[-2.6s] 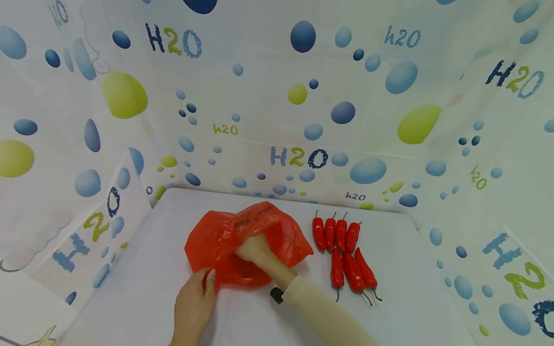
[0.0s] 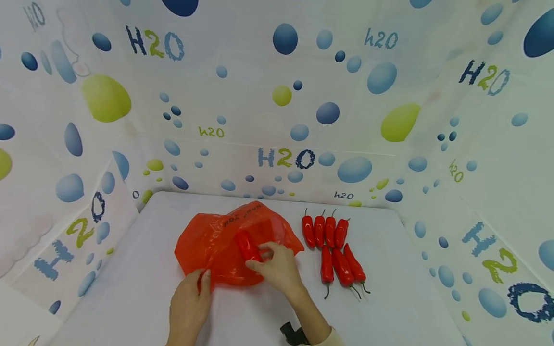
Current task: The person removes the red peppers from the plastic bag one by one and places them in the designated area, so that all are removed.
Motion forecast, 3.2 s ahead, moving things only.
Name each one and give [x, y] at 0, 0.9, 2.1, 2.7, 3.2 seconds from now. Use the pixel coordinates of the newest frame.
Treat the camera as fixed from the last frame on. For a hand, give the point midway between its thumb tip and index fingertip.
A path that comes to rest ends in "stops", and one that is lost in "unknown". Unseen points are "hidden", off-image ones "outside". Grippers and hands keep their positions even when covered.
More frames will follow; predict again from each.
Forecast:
red pepper: [248, 248] [269, 247] [314, 251] [321, 261] hidden
right hand: [246, 255] [265, 257] [308, 264] [314, 269] unknown

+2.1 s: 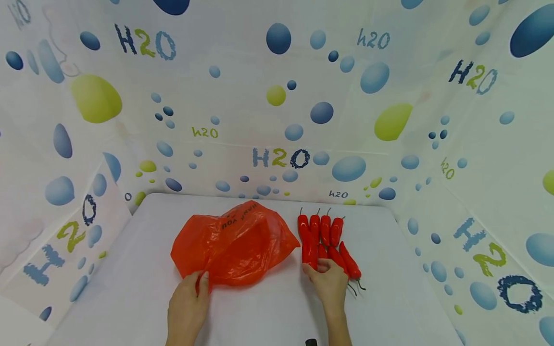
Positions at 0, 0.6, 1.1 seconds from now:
red pepper: [310, 250] [317, 260] hidden

